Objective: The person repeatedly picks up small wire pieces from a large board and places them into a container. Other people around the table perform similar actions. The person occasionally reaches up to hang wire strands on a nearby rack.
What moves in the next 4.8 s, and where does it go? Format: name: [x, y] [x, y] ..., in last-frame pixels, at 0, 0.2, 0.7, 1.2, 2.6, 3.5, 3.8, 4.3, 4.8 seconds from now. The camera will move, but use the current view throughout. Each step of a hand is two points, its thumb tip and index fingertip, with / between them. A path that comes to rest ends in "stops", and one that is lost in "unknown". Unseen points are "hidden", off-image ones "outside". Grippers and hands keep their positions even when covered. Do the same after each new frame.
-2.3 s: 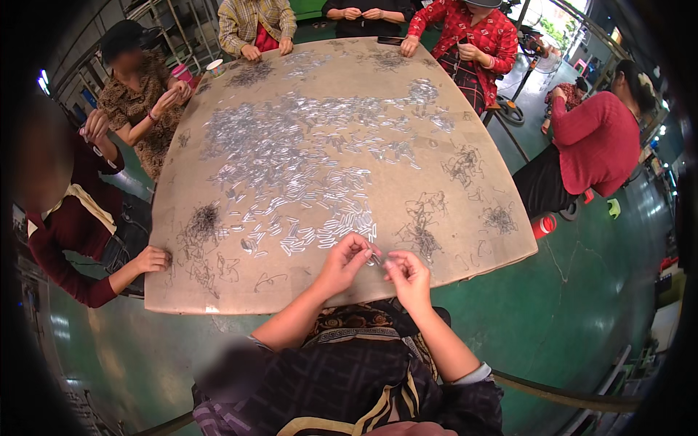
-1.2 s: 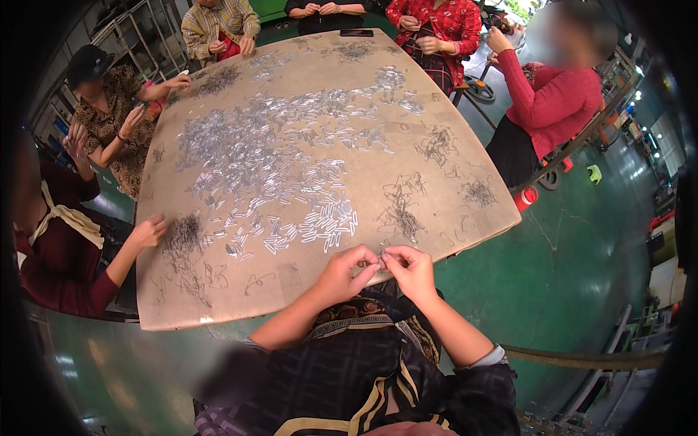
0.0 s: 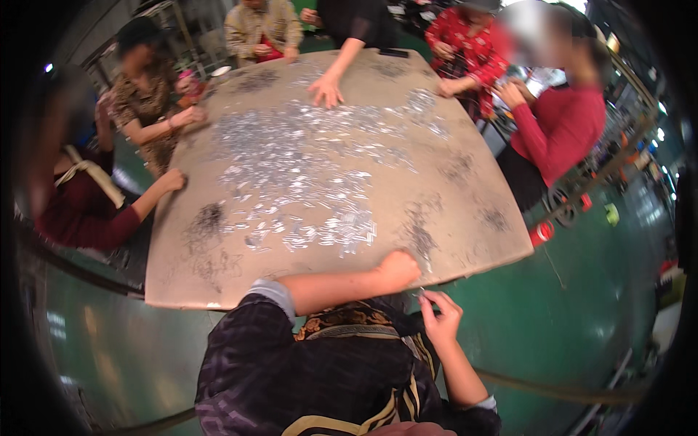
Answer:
small bunch of silver metal clips: hidden hidden hidden hidden [390, 251] [384, 255] [399, 255] [434, 294] [432, 298]
left hand: [404, 277]/[402, 273] [413, 278]/[410, 272] [380, 223]/[381, 211] [364, 218]/[362, 210] [411, 295]/[410, 292] [409, 314]/[411, 311] [409, 312]/[411, 308] [417, 303]/[416, 299] [415, 305]/[415, 301]
right hand: [425, 298]/[425, 294] [428, 303]/[429, 298] [424, 300]/[426, 297] [422, 300]/[423, 296] [416, 304]/[417, 299] [393, 259]/[398, 256] [399, 262]/[401, 258] [429, 300]/[429, 296] [429, 305]/[430, 300]

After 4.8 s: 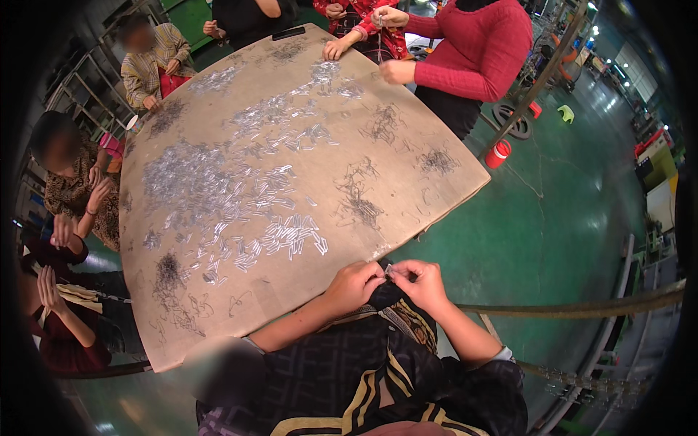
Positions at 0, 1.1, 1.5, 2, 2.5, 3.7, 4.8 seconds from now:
left hand: [379, 279]/[378, 275] [371, 199]/[374, 196] [426, 155]/[425, 165] outside/[193, 432] outside/[210, 428] [272, 358]/[287, 346] [354, 236]/[353, 233]

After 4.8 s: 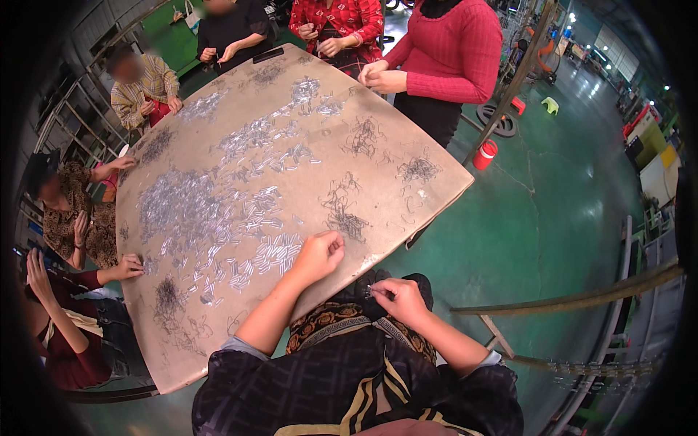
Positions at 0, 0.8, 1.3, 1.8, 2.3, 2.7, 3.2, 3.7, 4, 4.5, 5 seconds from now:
small bunch of silver metal clips: hidden [309, 262] [309, 262] [309, 261] [311, 261] [310, 262] [314, 263] [335, 248] [368, 267] [375, 277] [379, 277]
left hand: [341, 250]/[340, 248] [366, 289]/[365, 285] [364, 297]/[363, 294] [354, 297]/[353, 294] [352, 296]/[349, 294] [355, 298]/[352, 295] [357, 298]/[354, 295] [362, 296]/[360, 292] [369, 288]/[366, 287] [369, 284]/[366, 282] [369, 283]/[366, 281]
right hand: [374, 294]/[374, 289] [376, 293]/[376, 289] [369, 273]/[370, 267] [309, 270]/[311, 258] [314, 267]/[313, 257] [317, 267]/[313, 259] [318, 266]/[315, 260] [340, 254]/[338, 249] [372, 264]/[371, 260] [377, 277]/[376, 272] [379, 278]/[378, 275]

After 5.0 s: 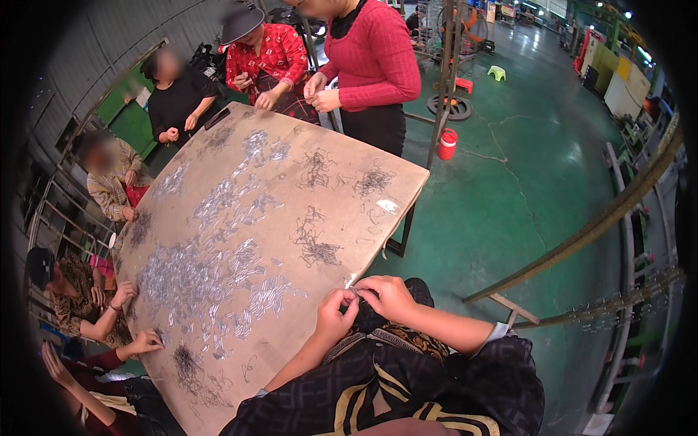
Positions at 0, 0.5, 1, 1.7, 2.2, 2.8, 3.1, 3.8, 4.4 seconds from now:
small bunch of silver metal clips: [356, 290] [349, 293] [349, 295] [345, 297] [341, 299] [341, 301] [342, 302] hidden hidden
left hand: [356, 299]/[352, 298] [336, 296]/[336, 291] [306, 267]/[305, 267] [284, 287]/[279, 284] [319, 290]/[315, 291] [344, 301]/[343, 300] [346, 301]/[346, 301] [347, 305]/[345, 301] [342, 307]/[340, 303]
right hand: [360, 292]/[359, 289] [360, 297]/[358, 292] [359, 297]/[359, 293] [359, 300]/[356, 296] [356, 302]/[355, 297] [356, 304]/[354, 299] [357, 304]/[355, 300] [352, 286]/[353, 283] [320, 289]/[320, 282]

